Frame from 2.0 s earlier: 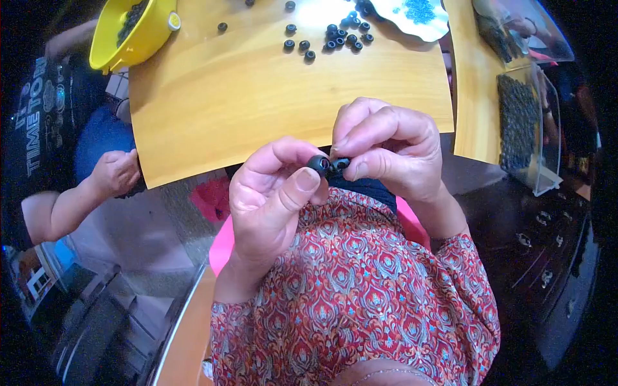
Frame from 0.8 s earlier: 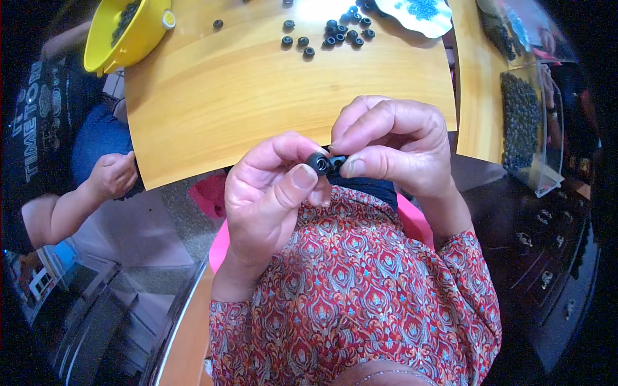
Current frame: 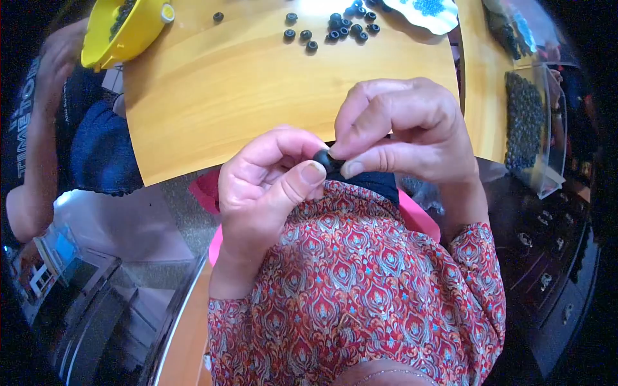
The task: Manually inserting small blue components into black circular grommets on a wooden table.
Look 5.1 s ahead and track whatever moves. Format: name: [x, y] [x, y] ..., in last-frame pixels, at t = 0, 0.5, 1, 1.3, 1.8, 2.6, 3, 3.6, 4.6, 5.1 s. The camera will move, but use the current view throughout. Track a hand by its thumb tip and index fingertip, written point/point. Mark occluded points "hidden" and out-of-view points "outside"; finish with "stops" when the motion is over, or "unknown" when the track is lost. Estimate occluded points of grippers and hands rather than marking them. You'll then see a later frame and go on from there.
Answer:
black round grommet: [323, 161] hidden hidden hidden [350, 156] [342, 120] [313, 109] [261, 88] hidden hidden
small black spool-shaped insert: [336, 167] [351, 176] [374, 203] [374, 187] [362, 158] [351, 128] [324, 111] [272, 87] hidden hidden
left hand: [319, 169]/[317, 145] [328, 179]/[332, 149] [351, 213]/[352, 182] [355, 203]/[356, 176] [335, 161]/[348, 147] [330, 112]/[356, 105] [296, 110]/[310, 96] [246, 97]/[263, 84] [284, 113]/[287, 101] [326, 111]/[337, 106]
right hand: [350, 167]/[344, 147] [367, 201]/[328, 165] [389, 234]/[359, 197] [395, 215]/[367, 181] [377, 188]/[340, 142] [366, 158]/[329, 107] [327, 130]/[314, 94] [273, 93]/[270, 68] [331, 27]/[323, 12] [388, 8]/outside

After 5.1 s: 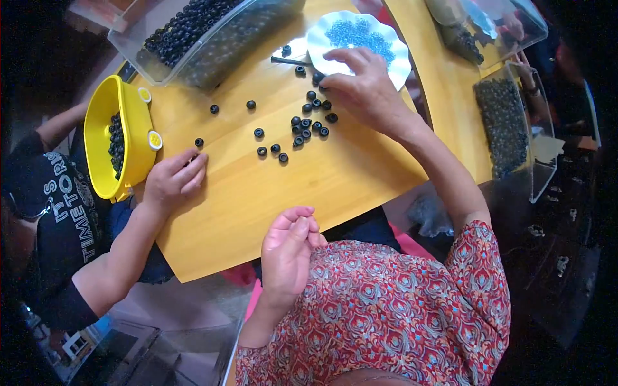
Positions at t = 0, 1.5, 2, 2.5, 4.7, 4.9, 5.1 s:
black round grommet: [320, 80] [322, 215] [322, 211] [303, 198] [307, 204] stops
left hand: [301, 219]/[310, 209] [308, 221]/[313, 202] [308, 218]/[320, 198] [298, 204]/[302, 192] [302, 207]/[303, 193] [299, 208]/[302, 194] [297, 211]/[306, 195]
right hand: [336, 90]/[330, 83] [336, 217]/[322, 205] [330, 219]/[319, 203] [378, 85]/[378, 76] [326, 211]/[299, 198] [323, 209]/[296, 193] [319, 208]/[303, 188]

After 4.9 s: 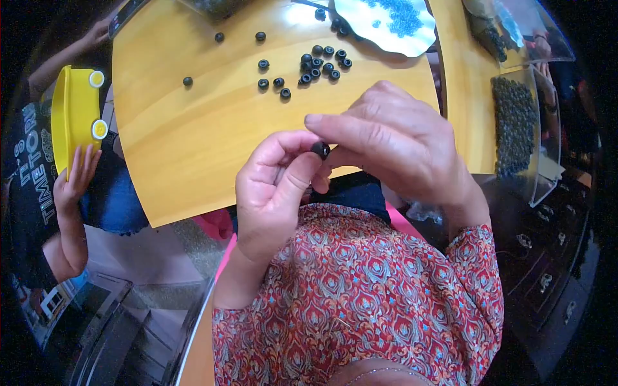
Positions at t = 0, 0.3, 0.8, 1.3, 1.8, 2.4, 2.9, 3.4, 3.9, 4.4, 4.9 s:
black round grommet: [320, 151] [322, 154] [321, 146] [291, 137] [275, 134] [277, 129] [283, 133] [283, 138] [282, 142] stops
small blue ring component: [325, 151] [323, 153] [321, 146] [292, 136] [275, 134] [277, 129] [285, 132] [285, 138] [284, 142] stops
left hand: [309, 155]/[314, 138] [309, 157]/[321, 139] [305, 147]/[327, 138] [279, 139]/[299, 136] [263, 135]/[283, 131] [264, 130]/[283, 126] [271, 136]/[287, 128] [273, 141]/[288, 133] stops
right hand: [341, 159]/[319, 127] [339, 157]/[327, 123] [337, 157]/[327, 133] [339, 76]/[333, 63] outside [324, 34]/[315, 24] [303, 44]/[290, 26] [375, 94]/[380, 64] [340, 64]/[354, 34] [353, 59]/[365, 34] [322, 19]/[312, 5]

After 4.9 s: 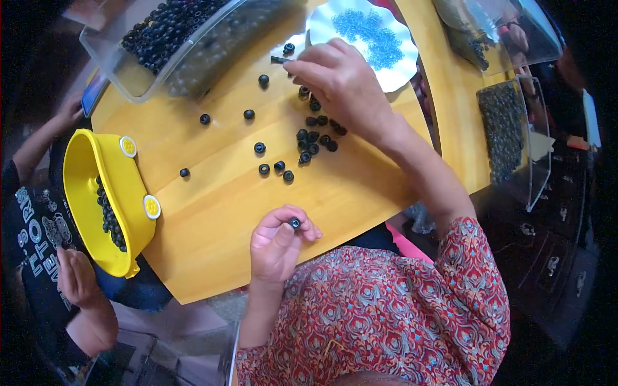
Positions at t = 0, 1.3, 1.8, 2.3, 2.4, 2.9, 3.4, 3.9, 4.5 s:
black round grommet: [295, 223] [317, 271] [313, 282] [335, 294] [337, 295] [346, 298] [347, 295] [339, 289] [348, 291]
small blue ring component: [295, 223] [318, 271] [314, 282] [337, 293] [340, 293] hidden hidden hidden hidden
small black spool-shaped insert: [291, 73] [347, 239] [354, 266] [359, 281] [357, 288] [354, 294] [357, 298] [350, 296] [357, 291]
left hand: [286, 228]/[297, 216] [302, 282]/[319, 263] [302, 293]/[317, 273] [326, 304]/[333, 282] [330, 305]/[334, 283] [338, 307]/[341, 284] [340, 300]/[342, 283] [332, 293]/[335, 276] [334, 295]/[347, 273]
right hand: [308, 83]/[294, 70] [363, 239]/[336, 230] [365, 274]/[355, 261] [363, 292]/[369, 279] [362, 298]/[370, 289] [360, 304]/[362, 299] [369, 302]/[365, 298] [361, 299]/[354, 291] [368, 303]/[361, 289]

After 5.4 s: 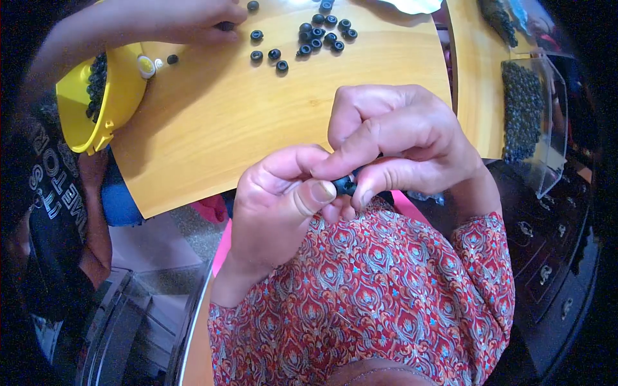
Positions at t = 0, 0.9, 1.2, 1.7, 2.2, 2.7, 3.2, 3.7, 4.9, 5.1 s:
black round grommet: [340, 184] [339, 148] [342, 151] [332, 150] [347, 177] [336, 158] [331, 152] [271, 113] [282, 129] [293, 148]
small black spool-shaped insert: [351, 189] [348, 150] [355, 154] [344, 154] [344, 157] [344, 160] [342, 158] hidden hidden hidden
left hand: [329, 185]/[342, 173] [321, 152]/[337, 137] [329, 155]/[342, 134] [324, 158]/[327, 138] [339, 177]/[344, 165] [325, 154]/[335, 146] [310, 157]/[325, 138] [259, 116]/[275, 111] [266, 136]/[291, 124] [278, 156]/[300, 138]
right hand: [363, 212]/[334, 175] [358, 167]/[331, 142] [368, 175]/[330, 131] [354, 164]/[353, 139] [361, 187]/[341, 161] [353, 170]/[328, 143] [354, 159]/[332, 138] [363, 114]/[359, 96] [493, 73]/[491, 71] [423, 87]/[416, 80]

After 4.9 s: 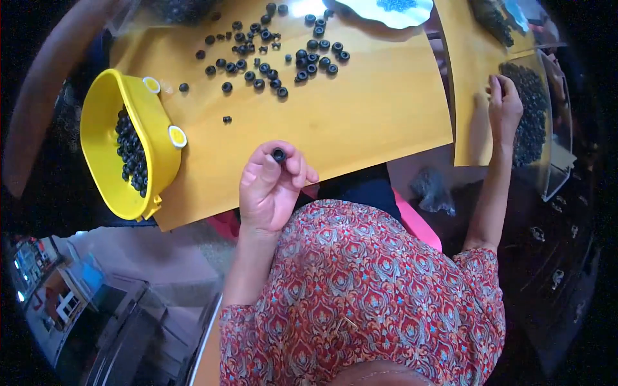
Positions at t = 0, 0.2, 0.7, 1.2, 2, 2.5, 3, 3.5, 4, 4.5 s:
black round grommet: [278, 155] [286, 173] [302, 190] [308, 192] [311, 187] [292, 174] [265, 154] [248, 151] [264, 167] [271, 172]
small blue ring component: hidden hidden [325, 186] [316, 195] [312, 187] [294, 174] [267, 153] [249, 150] [267, 166] [272, 172]
small black spool-shaped insert: [276, 46] [276, 46] [276, 46] [276, 46] [276, 46] [276, 46] [273, 45] [265, 109] [279, 161] [274, 174]
left hand: [264, 162]/[286, 150] [273, 181]/[292, 164] [293, 201]/[300, 178] [299, 200]/[305, 181] [294, 191]/[311, 172] [278, 175]/[298, 163] [252, 158]/[272, 149] [233, 156]/[254, 142] [246, 174]/[266, 154] [252, 175]/[271, 159]
right hand: [488, 76]/[487, 74] [412, 103]/[405, 96] [329, 197]/[315, 175] [323, 203]/[324, 188] [323, 197]/[310, 172] [309, 176]/[298, 155] [281, 48]/[284, 40] [277, 114]/[272, 99] [295, 166]/[284, 143] [296, 177]/[283, 162]

